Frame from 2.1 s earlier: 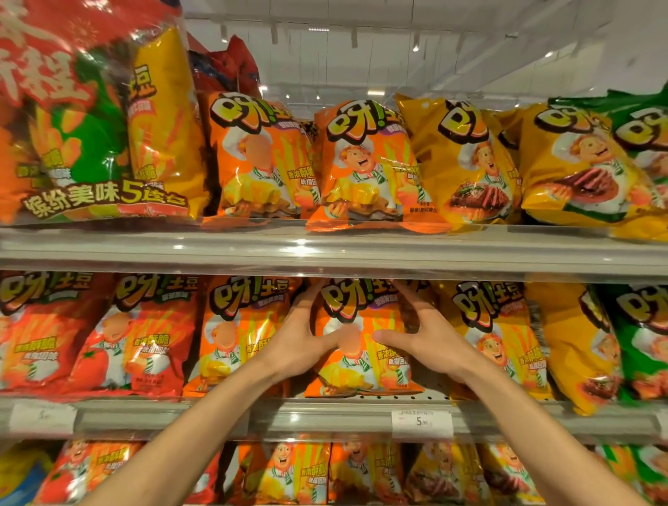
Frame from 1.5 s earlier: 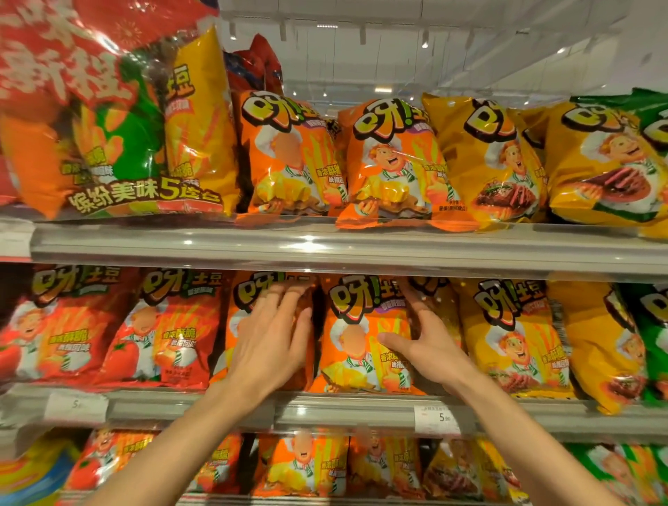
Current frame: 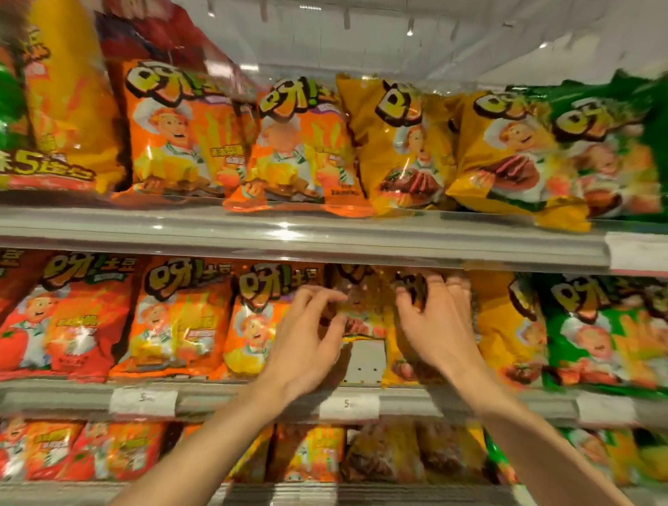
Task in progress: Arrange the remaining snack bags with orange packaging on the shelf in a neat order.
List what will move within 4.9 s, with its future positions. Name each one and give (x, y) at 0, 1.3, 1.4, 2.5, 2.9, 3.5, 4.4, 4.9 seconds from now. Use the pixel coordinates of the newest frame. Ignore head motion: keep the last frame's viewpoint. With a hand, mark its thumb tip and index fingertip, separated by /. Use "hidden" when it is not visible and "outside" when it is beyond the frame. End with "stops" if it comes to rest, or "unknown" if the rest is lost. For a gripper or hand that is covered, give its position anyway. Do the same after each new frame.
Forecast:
yellow potato stick bag: (428, 329) (392, 327) (397, 328) (369, 325) (367, 324) (373, 324) stops
yellow potato stick bag: (511, 329) (511, 329) (511, 329) (511, 329) (511, 329) (511, 329) (508, 331) (492, 339)
left hand: (342, 314)/(347, 299) (395, 323)/(361, 264) (398, 330)/(363, 266) (294, 309)/(291, 286) (295, 310)/(290, 284) (323, 317)/(326, 297) (511, 310)/(465, 268) (488, 312)/(461, 263)
right hand: (403, 292)/(422, 284) (396, 327)/(413, 273) (400, 327)/(419, 268) (374, 315)/(394, 277) (350, 321)/(350, 284) (397, 307)/(401, 281) (536, 317)/(534, 283) (507, 336)/(504, 277)

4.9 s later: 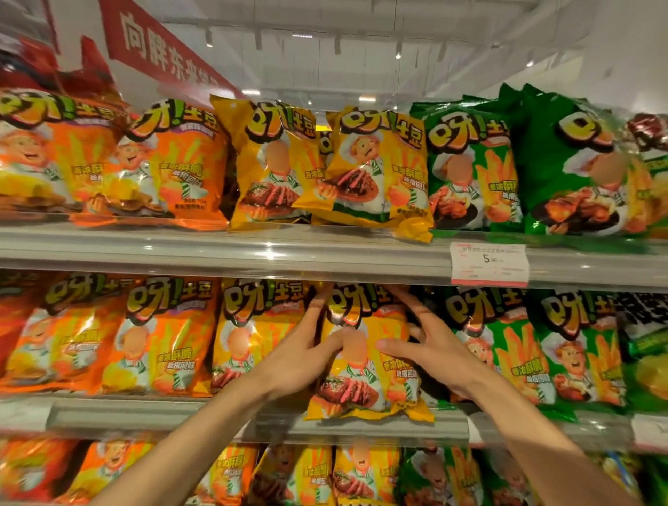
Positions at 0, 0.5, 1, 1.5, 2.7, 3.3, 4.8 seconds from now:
yellow potato stick bag: (365, 353) (380, 357) (363, 343) (358, 343) stops
green potato stick bag: (496, 346) (496, 346) (496, 346) (496, 346) (492, 349) (476, 350) (455, 345)
left hand: (351, 324)/(331, 275) (370, 339)/(338, 278) (276, 331)/(271, 310) (283, 334)/(276, 301) (502, 345)/(483, 302) (485, 342)/(455, 287) (396, 336)/(386, 305)
right hand: (376, 349)/(385, 289) (397, 356)/(402, 293) (368, 337)/(383, 280) (327, 336)/(344, 303) (519, 347)/(528, 290) (503, 361)/(500, 287) (444, 333)/(445, 312)

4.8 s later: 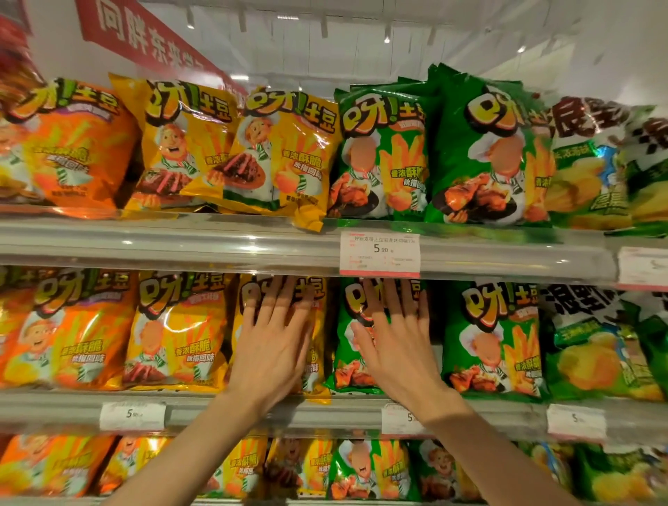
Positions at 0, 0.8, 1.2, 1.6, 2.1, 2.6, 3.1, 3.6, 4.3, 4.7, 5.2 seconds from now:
green potato stick bag: (495, 339) (500, 339) (494, 338) (490, 338) (479, 340) stops
green and white turtle chip bag: (595, 342) (595, 342) (595, 342) (595, 342) (595, 342) (595, 342) (585, 346) (582, 346) (606, 352) (625, 351) (573, 341)
left hand: (309, 327)/(306, 296) (504, 337)/(498, 286) (506, 336)/(486, 276) (437, 324)/(439, 296) (414, 329)/(402, 292) (438, 326)/(424, 305) (602, 345)/(589, 313) (605, 334)/(575, 289) (636, 342)/(584, 288) (650, 332)/(618, 280) (532, 333)/(523, 298)
right hand: (358, 324)/(369, 303) (523, 340)/(538, 281) (513, 343)/(524, 280) (508, 327)/(520, 276) (464, 322)/(472, 284) (500, 318)/(504, 275) (627, 339)/(616, 311) (628, 342)/(617, 291) (654, 347)/(631, 291) (656, 349)/(638, 294) (603, 341)/(609, 289)

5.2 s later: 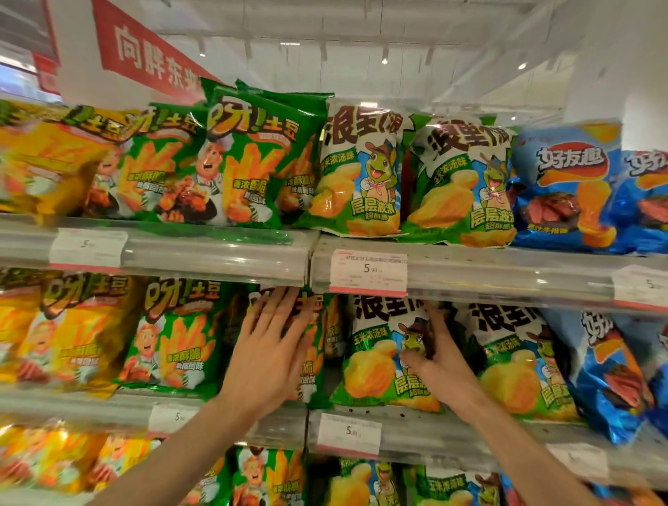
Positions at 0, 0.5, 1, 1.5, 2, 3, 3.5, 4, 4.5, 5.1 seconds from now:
green and white turtle chip bag: (517, 362) (517, 362) (517, 362) (496, 360) (505, 364) (494, 379) (486, 359) (479, 359) (478, 362) (475, 357)
left hand: (305, 339)/(308, 303) (307, 340)/(306, 301) (317, 345)/(328, 313) (507, 362)/(490, 328) (532, 348)/(500, 297) (520, 386)/(471, 297) (425, 347)/(415, 311) (413, 342)/(404, 312) (410, 344)/(399, 314) (432, 347)/(423, 323)
right hand: (397, 352)/(419, 299) (358, 344)/(374, 307) (386, 331)/(402, 291) (547, 343)/(545, 305) (560, 336)/(552, 306) (530, 390)/(526, 303) (499, 365)/(515, 300) (469, 345)/(486, 307) (457, 346)/(479, 306) (504, 345)/(512, 301)

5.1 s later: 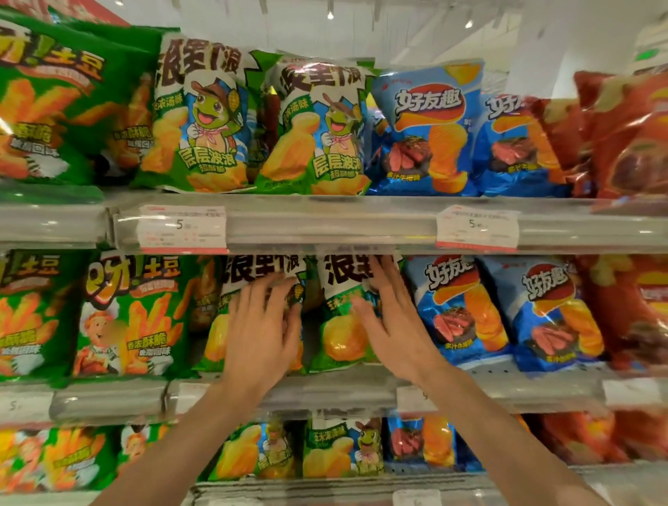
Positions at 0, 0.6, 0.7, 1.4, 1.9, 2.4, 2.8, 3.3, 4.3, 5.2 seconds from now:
green and white turtle chip bag: (353, 313) (353, 313) (353, 313) (353, 313) (353, 313) (364, 313) (366, 312) (359, 311) stops
blue ridged chip bag: (457, 310) (442, 313) (444, 314) (458, 319) (451, 318) (459, 318) (472, 318) (439, 321) (471, 317) (455, 317)
left hand: (294, 306)/(290, 283) (473, 317)/(443, 271) (477, 315)/(442, 268) (483, 313)/(457, 262) (421, 288)/(428, 264) (399, 298)/(385, 266) (401, 295)/(391, 260) (443, 312)/(406, 256) (403, 293)/(387, 260) (386, 307)/(372, 271)
right hand: (355, 296)/(372, 253) (505, 321)/(503, 294) (508, 320)/(508, 288) (490, 314)/(487, 263) (481, 307)/(482, 259) (480, 296)/(482, 258) (493, 297)/(491, 259) (454, 290)/(461, 250) (483, 300)/(500, 250) (421, 305)/(428, 269)

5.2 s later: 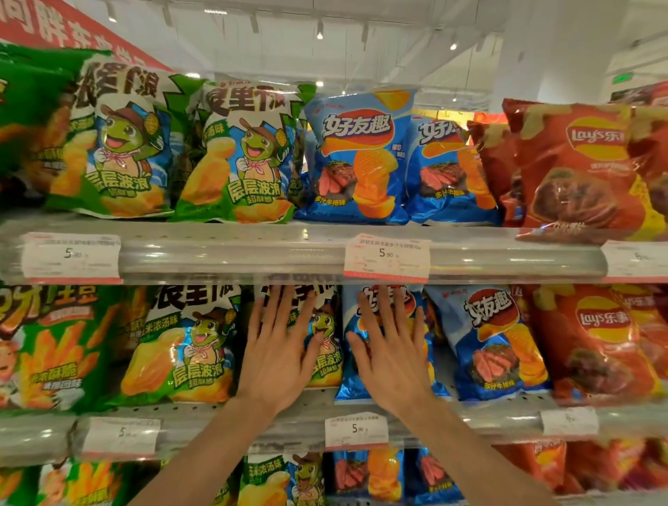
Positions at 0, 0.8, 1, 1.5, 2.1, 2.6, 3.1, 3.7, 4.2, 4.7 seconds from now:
blue ridged chip bag: (388, 344) (433, 338) stops
blue ridged chip bag: (493, 342) (495, 338) (502, 336) (520, 340) (468, 358) (483, 364) (499, 370) (487, 340) (494, 343) (488, 344)
left hand: (318, 333)/(308, 295) (500, 345)/(476, 301) (511, 343)/(489, 294) (518, 332)/(499, 276) (481, 354)/(435, 289) (475, 363)/(450, 291) (503, 368)/(445, 285) (418, 342)/(399, 303) (416, 353)/(403, 308) (420, 344)/(400, 298)
right hand: (353, 332)/(365, 294) (540, 328)/(537, 305) (545, 328)/(540, 306) (548, 302)/(540, 302) (469, 290)/(469, 290) (502, 307)/(492, 276) (509, 379)/(496, 298) (489, 341)/(497, 286) (459, 345)/(469, 304) (463, 330)/(476, 289)

